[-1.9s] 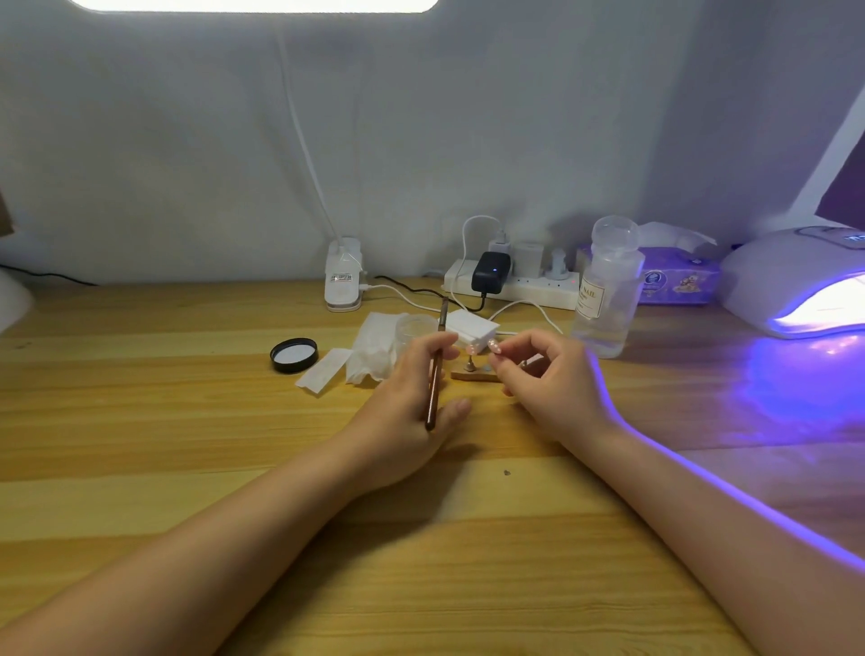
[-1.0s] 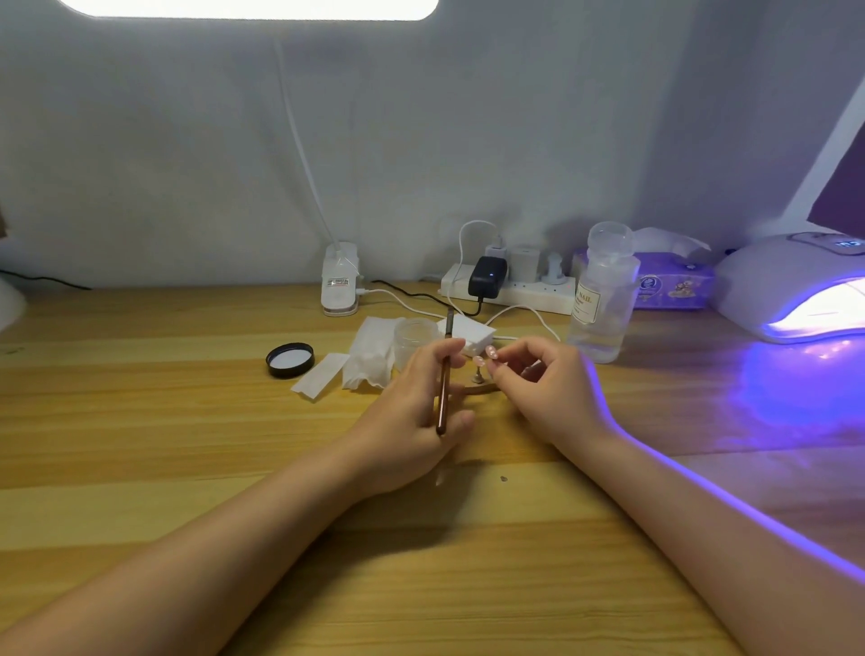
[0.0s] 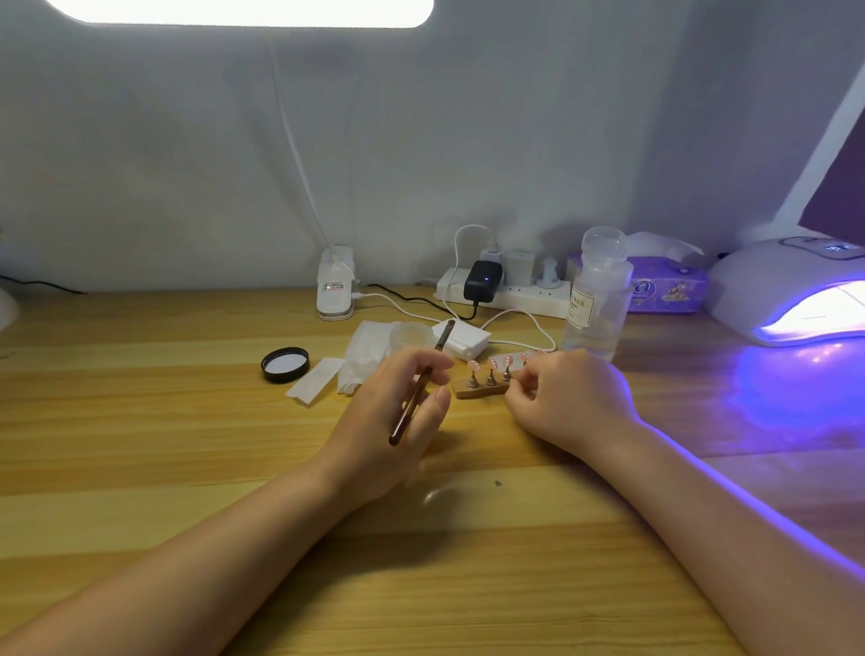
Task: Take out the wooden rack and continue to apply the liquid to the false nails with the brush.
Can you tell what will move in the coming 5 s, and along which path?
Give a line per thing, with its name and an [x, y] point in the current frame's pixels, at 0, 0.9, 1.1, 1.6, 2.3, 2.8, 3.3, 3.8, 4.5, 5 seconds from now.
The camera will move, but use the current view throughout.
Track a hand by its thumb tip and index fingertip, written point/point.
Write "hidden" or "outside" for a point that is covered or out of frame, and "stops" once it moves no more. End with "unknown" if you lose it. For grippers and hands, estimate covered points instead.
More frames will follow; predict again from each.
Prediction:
brown-handled nail brush: [422, 383] [360, 298] [367, 268] [394, 292] [390, 278] [391, 281] [380, 274] [392, 287] [360, 252] [382, 314]
left hand: [452, 394]/[459, 366] [390, 295]/[403, 294] [383, 264]/[386, 284] [404, 291]/[405, 301] [398, 274]/[404, 282] [406, 275]/[401, 282] [401, 263]/[382, 281] [408, 279]/[398, 295] [387, 245]/[386, 256] [418, 305]/[419, 309]
right hand: [512, 374]/[521, 381] [488, 376]/[514, 392] [489, 364]/[514, 399] [483, 365]/[523, 408] [488, 362]/[523, 406] [487, 361]/[521, 405] [486, 361]/[521, 405] [487, 362]/[523, 407] [498, 373]/[517, 398] [503, 364]/[502, 378]

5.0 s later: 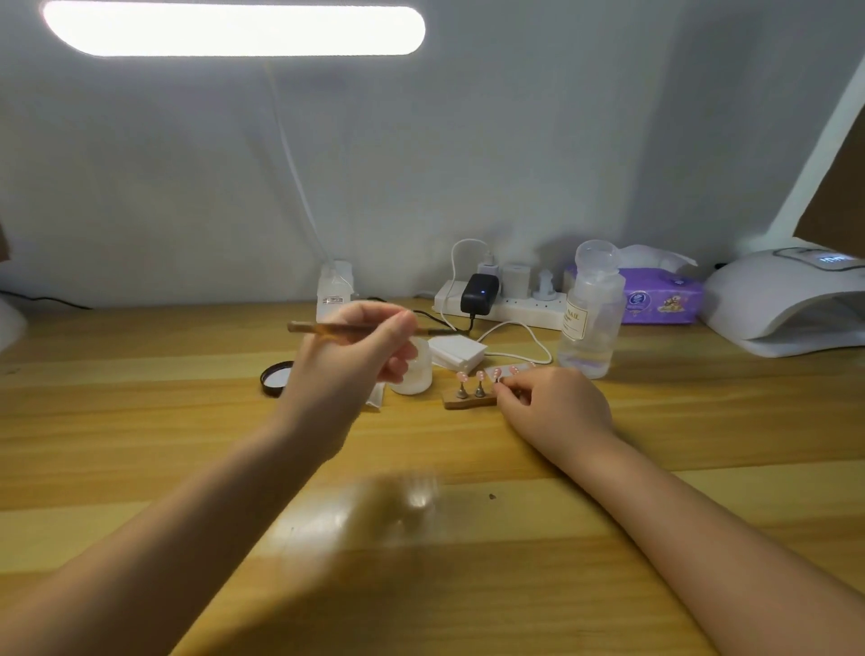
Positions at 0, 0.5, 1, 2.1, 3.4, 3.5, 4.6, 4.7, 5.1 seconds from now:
brown-handled nail brush: [376, 330] [404, 394] [423, 415] [423, 433] [419, 425] [417, 428] [412, 422] [410, 422] [420, 415]
pink false nail on metal stand: [497, 377] [494, 381] [498, 362] [487, 366] stops
left hand: [411, 321]/[412, 325] [437, 375]/[450, 379] [446, 401]/[454, 376] [447, 407]/[461, 402] [441, 398]/[457, 393] [438, 397]/[456, 394] [437, 398]/[453, 393] [434, 396]/[449, 392] [445, 399]/[458, 378]
right hand: [498, 377]/[498, 390] [498, 380]/[493, 389] [495, 365]/[489, 363] [490, 370]/[485, 358] stops

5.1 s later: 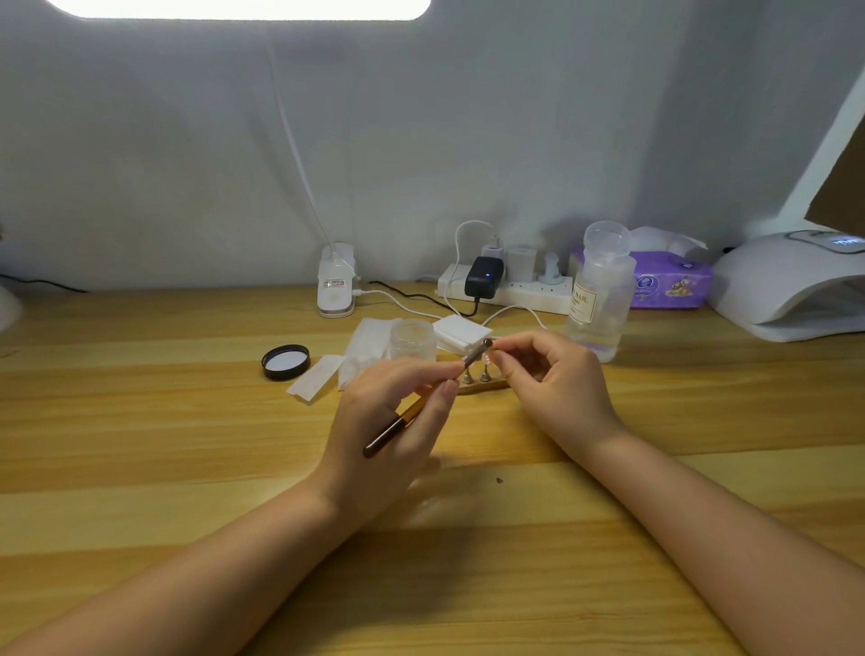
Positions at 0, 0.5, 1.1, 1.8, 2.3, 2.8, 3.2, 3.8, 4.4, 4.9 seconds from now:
left hand: [453, 381]/[466, 360] [442, 372]/[459, 359] [439, 373]/[458, 366] [439, 367]/[459, 355] [436, 372]/[452, 366] [448, 386]/[463, 368] [447, 377]/[460, 360] [458, 383]/[467, 367] [457, 389]/[468, 368] [450, 389]/[462, 380]

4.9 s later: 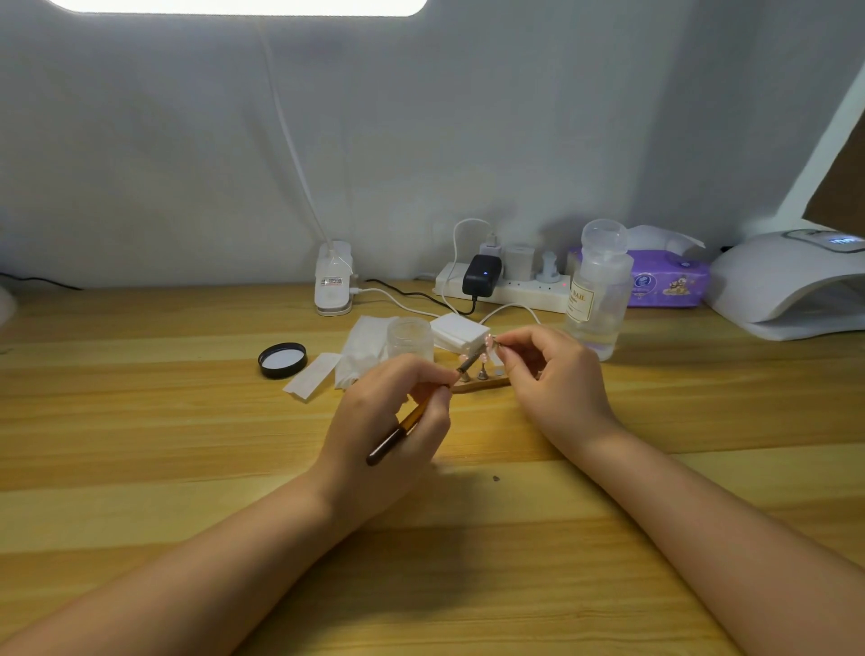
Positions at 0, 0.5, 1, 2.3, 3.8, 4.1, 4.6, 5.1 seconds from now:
brown-handled nail brush: [427, 403] [427, 404] [423, 405] [420, 388] stops
left hand: [446, 386]/[459, 377] [448, 386]/[459, 380] [443, 384]/[456, 377] [433, 367]/[454, 359] [439, 369]/[456, 350] [431, 371]/[450, 364] [436, 373]/[457, 364] [439, 376]/[457, 365]

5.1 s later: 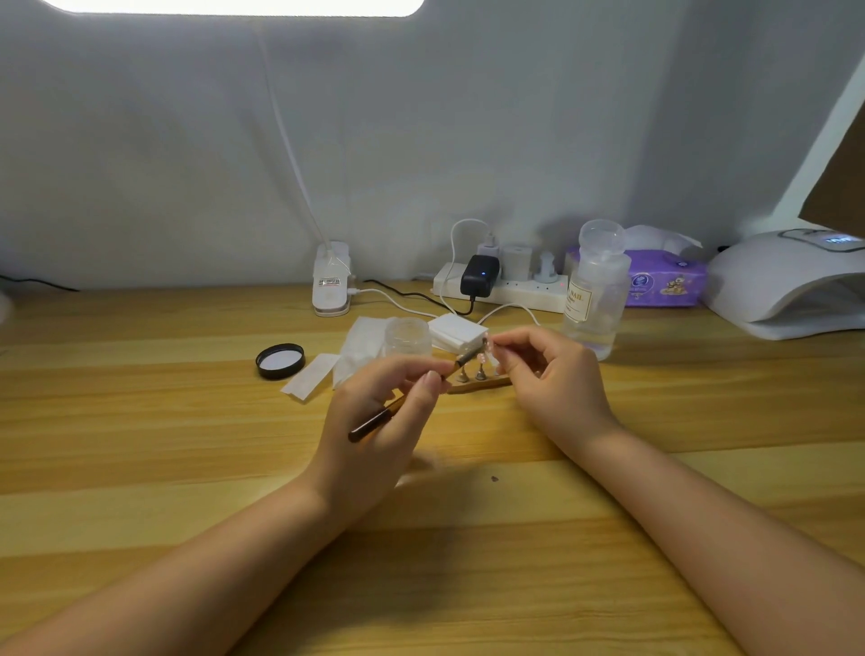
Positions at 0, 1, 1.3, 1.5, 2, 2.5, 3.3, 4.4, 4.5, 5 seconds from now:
left hand: [436, 377]/[455, 365] [427, 365]/[449, 352] [425, 365]/[448, 357] [426, 369]/[453, 361] [419, 363]/[442, 354] [448, 381]/[457, 356] [439, 376]/[454, 366] [440, 376]/[455, 354] [442, 379]/[458, 359] [446, 381]/[459, 353]

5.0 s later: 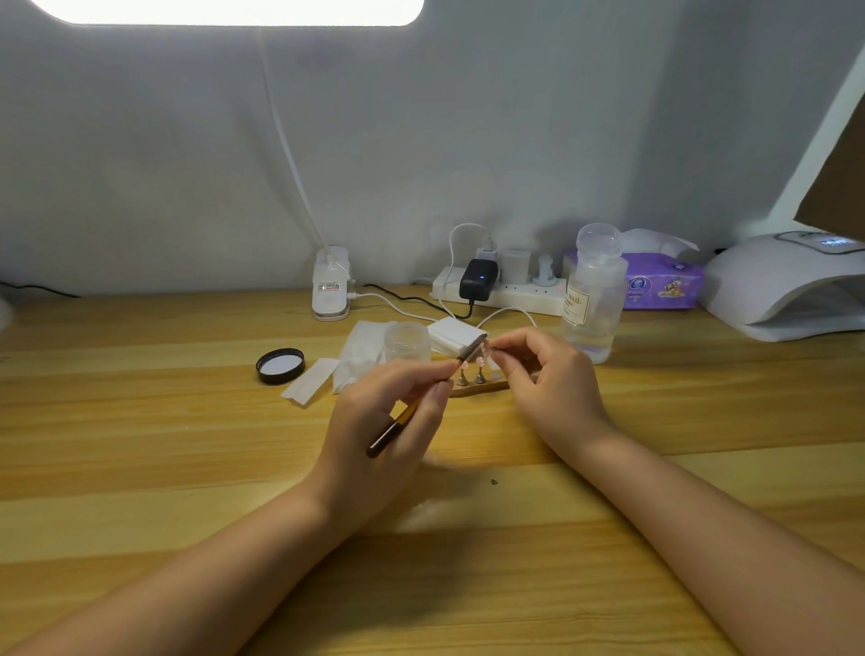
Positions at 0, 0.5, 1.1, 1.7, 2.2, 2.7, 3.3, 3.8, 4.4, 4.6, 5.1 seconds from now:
brown-handled nail brush: [427, 395] [424, 394] [422, 402] [420, 408] [416, 408] [418, 399] [413, 386] [412, 387] [400, 386] [395, 381] [398, 389]
pink false nail on metal stand: [485, 349] [485, 348] [486, 350] [488, 350] [488, 350] [486, 351] [485, 351] [487, 349] [502, 342] [504, 345] [496, 365]
left hand: [445, 385]/[458, 357] [441, 382]/[458, 359] [438, 384]/[460, 371] [434, 382]/[459, 378] [429, 381]/[456, 378] [434, 382]/[456, 367] [428, 372]/[446, 354] [424, 372]/[447, 356] [408, 361]/[434, 355] [402, 358]/[429, 350] [405, 362]/[429, 361]
right hand: [496, 352]/[486, 341] [496, 353]/[486, 342] [496, 354]/[486, 340] [497, 353]/[487, 340] [495, 353]/[484, 341] [494, 355]/[484, 343] [489, 357]/[480, 348] [492, 356]/[482, 346] [498, 347]/[498, 345] [496, 350]/[496, 346] [495, 366]/[492, 373]

